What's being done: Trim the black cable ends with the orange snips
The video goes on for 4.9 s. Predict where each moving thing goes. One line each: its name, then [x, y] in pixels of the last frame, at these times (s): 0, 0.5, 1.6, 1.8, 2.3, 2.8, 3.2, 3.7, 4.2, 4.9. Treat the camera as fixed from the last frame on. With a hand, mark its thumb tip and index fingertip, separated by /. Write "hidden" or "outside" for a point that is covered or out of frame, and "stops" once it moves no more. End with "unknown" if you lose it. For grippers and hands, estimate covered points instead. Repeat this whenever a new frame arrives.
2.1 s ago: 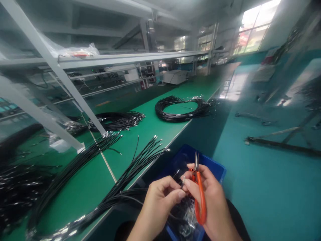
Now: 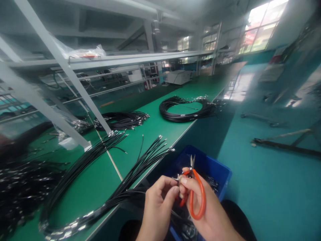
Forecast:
orange-handled snips: [193, 185] [194, 186] [190, 205] [189, 203] [189, 201] [191, 201] [189, 200] [197, 186] [195, 191] [199, 198]
left hand: [179, 187]/[180, 190] [180, 186]/[178, 193] [170, 177]/[170, 180] [173, 179]/[173, 181] [175, 180]/[175, 180] [175, 179]/[177, 180] [175, 179]/[177, 182] [181, 186]/[184, 191] [180, 186]/[181, 193] [171, 182]/[172, 189]
right hand: [183, 176]/[184, 171] [182, 176]/[187, 168] [178, 212]/[177, 201] [175, 203]/[174, 199] [173, 199]/[176, 197] [177, 199]/[177, 199] [177, 204]/[180, 201] [182, 177]/[190, 167] [181, 179]/[187, 171] [187, 204]/[181, 191]

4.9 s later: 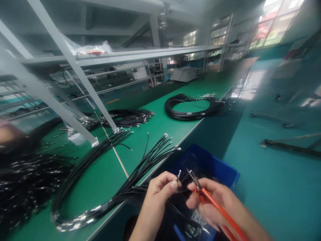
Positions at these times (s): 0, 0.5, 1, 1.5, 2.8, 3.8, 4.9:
orange-handled snips: [210, 201] [207, 207] [205, 207] [209, 209] [227, 199] [220, 184] [214, 192]
black cable: [141, 190] [142, 188] [143, 188] [143, 188] [150, 186] hidden hidden
black cable: hidden hidden hidden hidden hidden [141, 161] [145, 199]
left hand: [179, 182]/[180, 189] [179, 184]/[181, 188] [179, 185]/[180, 190] [179, 187]/[180, 191] [196, 196]/[199, 199] [148, 158]/[148, 156] [204, 203]/[191, 204]
right hand: [197, 206]/[190, 191] [198, 198]/[188, 204] [193, 213]/[191, 208] [198, 201]/[191, 204] [225, 192]/[212, 184] [208, 172]/[204, 167] [198, 183]/[202, 172]

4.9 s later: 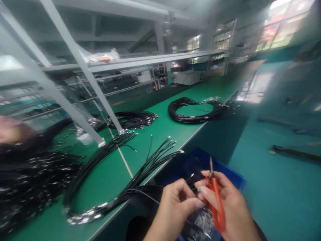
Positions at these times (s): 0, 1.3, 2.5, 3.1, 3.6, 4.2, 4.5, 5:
orange-handled snips: [216, 193] [202, 191] [203, 186] [195, 192] [199, 205] [199, 205] [202, 205] [202, 204]
black cable: [149, 196] [147, 190] [150, 190] [149, 189] [146, 187] [150, 185] stops
left hand: [205, 203]/[192, 203] [187, 184]/[187, 189] [189, 190]/[187, 196] [189, 189]/[189, 192] [179, 179]/[181, 179] [183, 182]/[186, 186] [183, 180]/[185, 182] [184, 182]/[187, 186]
right hand: [199, 183]/[205, 173] [190, 183]/[193, 176] [189, 177]/[195, 169] [189, 186]/[189, 174] [186, 206]/[185, 202] [183, 203]/[183, 197] [189, 205]/[188, 204] [187, 202]/[188, 202]

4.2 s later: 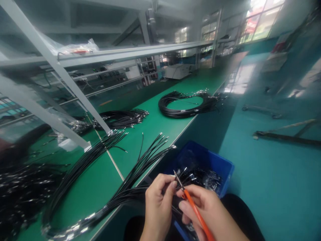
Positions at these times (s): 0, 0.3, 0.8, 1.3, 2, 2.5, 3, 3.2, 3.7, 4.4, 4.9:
orange-handled snips: [192, 203] [195, 203] [195, 202] [198, 189] [194, 191] [200, 208] [199, 205] [199, 204] [198, 206] [197, 206] [202, 206]
black cable: [139, 190] [138, 191] [140, 190] [143, 191] [142, 192] [134, 194] [135, 192] [135, 191] [135, 190] [134, 192] [133, 193]
left hand: [175, 182]/[178, 185] [175, 179]/[177, 180] [176, 181]/[179, 184] [183, 185]/[185, 190] [181, 188]/[184, 193] [170, 185]/[172, 190] [171, 185]/[175, 191] [171, 185]/[174, 190] [171, 184]/[172, 188] [168, 183]/[170, 188] [168, 186]/[171, 192]
right hand: [176, 204]/[176, 197] [181, 206]/[181, 204] [179, 203]/[181, 201] [187, 181]/[190, 171] [185, 183]/[186, 176] [195, 219]/[183, 209] [189, 208]/[181, 204] [187, 205]/[180, 202] [189, 219]/[183, 210] [187, 219]/[184, 210] [191, 216]/[184, 209]

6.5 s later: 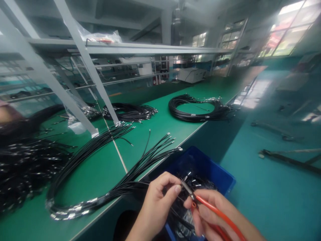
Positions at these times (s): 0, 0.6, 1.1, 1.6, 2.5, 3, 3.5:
orange-handled snips: [207, 211] [221, 210] [224, 201] [226, 194] [230, 193] [220, 190] [210, 194]
black cable: hidden hidden hidden [130, 160] [158, 189] [155, 184] [152, 181]
left hand: [182, 184]/[183, 190] [181, 185]/[183, 189] [174, 182]/[176, 183] [133, 160]/[134, 161] [202, 193]/[207, 195] [198, 195]/[202, 196] [196, 186]/[195, 188]
right hand: [198, 205]/[187, 207] [220, 216]/[203, 207] unknown

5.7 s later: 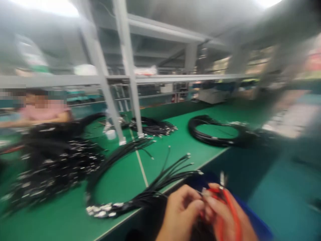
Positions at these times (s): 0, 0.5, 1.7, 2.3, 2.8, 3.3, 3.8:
orange-handled snips: [226, 206] [226, 207] [227, 220] [222, 214] [222, 229] [222, 227] [223, 226]
black cable: [160, 194] [167, 189] [165, 192] [168, 194] [163, 191] [168, 193] [168, 193]
left hand: [208, 203]/[203, 208] [208, 199]/[204, 205] [203, 195]/[207, 193] [211, 208]/[215, 215] [202, 193]/[198, 195] [206, 198]/[204, 200] [203, 198]/[204, 198]
right hand: [217, 197]/[217, 190] [210, 191]/[217, 186] [214, 202]/[219, 196] [215, 205]/[213, 198] [210, 227]/[210, 208] unknown

